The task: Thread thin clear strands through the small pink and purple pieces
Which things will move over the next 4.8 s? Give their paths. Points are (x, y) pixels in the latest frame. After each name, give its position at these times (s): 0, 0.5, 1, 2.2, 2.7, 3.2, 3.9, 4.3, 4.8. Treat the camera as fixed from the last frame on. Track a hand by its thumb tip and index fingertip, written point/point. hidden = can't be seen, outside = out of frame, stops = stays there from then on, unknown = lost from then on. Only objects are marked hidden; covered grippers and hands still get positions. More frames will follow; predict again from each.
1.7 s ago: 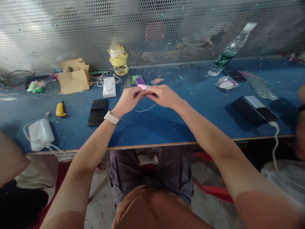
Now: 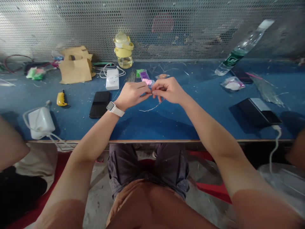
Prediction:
thin twisted wire loop: (150, 109) (150, 108) (151, 109) (148, 105) (149, 102) (151, 109) (151, 111) (151, 102) (150, 106)
left hand: (151, 94)/(149, 96) (152, 94)/(149, 95) (153, 97)/(147, 98) (151, 95)/(147, 95) (152, 91)/(148, 93) (154, 88)/(149, 93) (156, 83)/(148, 95) (151, 91)/(149, 92) (149, 91)/(148, 94)
right hand: (149, 94)/(152, 93) (148, 93)/(153, 92) (147, 95)/(152, 93) (147, 94)/(151, 92) (149, 93)/(152, 93) (153, 89)/(152, 92) (152, 89)/(150, 91) (148, 90)/(150, 91) (150, 88)/(150, 90)

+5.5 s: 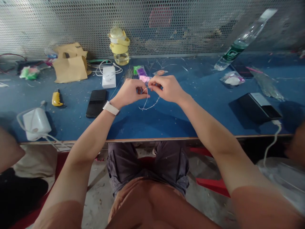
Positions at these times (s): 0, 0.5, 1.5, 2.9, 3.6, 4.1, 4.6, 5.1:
thin twisted wire loop: (149, 108) (148, 111) (148, 96) (149, 108) (149, 102) (147, 105) (147, 93) (147, 100)
left hand: (150, 96)/(145, 94) (151, 82)/(144, 88) (145, 81)/(149, 79) (150, 93)/(148, 81) (152, 92)/(144, 90) (148, 76)/(143, 86) (142, 74)/(142, 80) (148, 82)/(143, 80)
right hand: (150, 87)/(148, 88) (150, 85)/(146, 83) (152, 78)/(150, 79) (150, 84)/(148, 85) (149, 84)/(148, 87) (150, 84)/(148, 85) (152, 77)/(152, 82) (148, 84)/(148, 87)

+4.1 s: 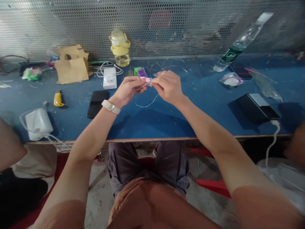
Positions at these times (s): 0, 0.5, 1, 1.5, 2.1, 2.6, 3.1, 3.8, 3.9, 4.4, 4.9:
thin twisted wire loop: (147, 106) (147, 94) (147, 101) (148, 103) (148, 103) (150, 106) (148, 105) (147, 97) (147, 98) (147, 103) (148, 106)
left hand: (149, 77)/(144, 87) (143, 75)/(142, 81) (149, 83)/(144, 81) (149, 84)/(147, 88) (151, 86)/(148, 90) (150, 93)/(147, 86) (152, 83)/(145, 87) (144, 76)/(140, 74) (146, 81)/(142, 82) (143, 86)/(145, 87) (148, 91)/(147, 95)
right hand: (150, 84)/(149, 86) (153, 78)/(152, 83) (149, 85)/(148, 88) (150, 84)/(149, 87) (151, 83)/(150, 88) (150, 86)/(149, 90) (150, 85)/(149, 89) (152, 81)/(150, 85) (151, 82)/(150, 85) (148, 87)/(148, 91) (150, 87)/(150, 91)

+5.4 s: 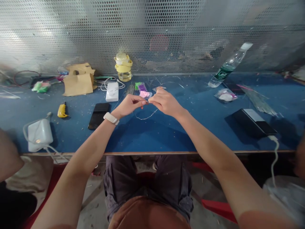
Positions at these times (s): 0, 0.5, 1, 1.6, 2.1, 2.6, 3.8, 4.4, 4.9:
left hand: (149, 103)/(147, 106) (146, 99)/(145, 104) (149, 101)/(144, 109) (143, 103)/(145, 100) (149, 97)/(144, 101) (144, 89)/(142, 97) (145, 98)/(147, 99) (148, 102)/(144, 107) (148, 106)/(143, 104)
right hand: (150, 101)/(148, 105) (147, 111)/(148, 102) (149, 111)/(145, 100) (149, 100)/(145, 100) (150, 99)/(146, 100) (150, 95)/(146, 96) (149, 99)/(145, 99) stops

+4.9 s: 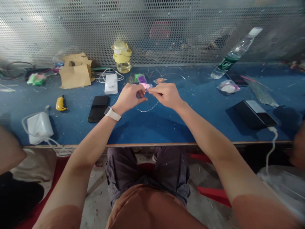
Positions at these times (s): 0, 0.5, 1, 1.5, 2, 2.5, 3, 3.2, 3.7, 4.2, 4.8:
thin twisted wire loop: (148, 111) (148, 109) (146, 103) (146, 108) (146, 106) (147, 108) (148, 107) (147, 109) (149, 110) (148, 102) (148, 107)
left hand: (148, 98)/(143, 95) (146, 83)/(143, 95) (139, 79)/(136, 88) (142, 92)/(141, 94) (141, 89)/(143, 89) (148, 92)/(146, 95) (148, 97)/(144, 91) (149, 95)/(143, 92) (148, 85)/(142, 96) (142, 86)/(146, 87) (143, 91)/(145, 91)
right hand: (149, 91)/(145, 93) (151, 90)/(146, 91) (152, 85)/(147, 88) (148, 92)/(144, 93) (149, 90)/(145, 92) (151, 90)/(146, 91) (151, 88)/(146, 91) (151, 89)/(146, 91) (152, 91)/(147, 90) (151, 85)/(147, 88) (151, 90)/(147, 92)

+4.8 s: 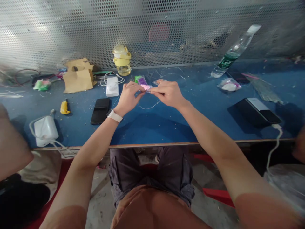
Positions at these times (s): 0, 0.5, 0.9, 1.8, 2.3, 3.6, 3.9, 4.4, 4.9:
left hand: (143, 93)/(145, 93) (148, 96)/(145, 90) (146, 99)/(145, 92) (144, 84)/(140, 94) (139, 90)/(140, 89) (150, 92)/(144, 98) (149, 89)/(145, 96) (142, 94)/(142, 98) (142, 96)/(146, 97)
right hand: (151, 91)/(147, 94) (152, 91)/(149, 92) (151, 90)/(148, 92) (153, 89)/(148, 88) (151, 87)/(147, 90) (154, 89)/(148, 89) (153, 87)/(148, 87) (147, 91)/(144, 89) (149, 91)/(146, 94)

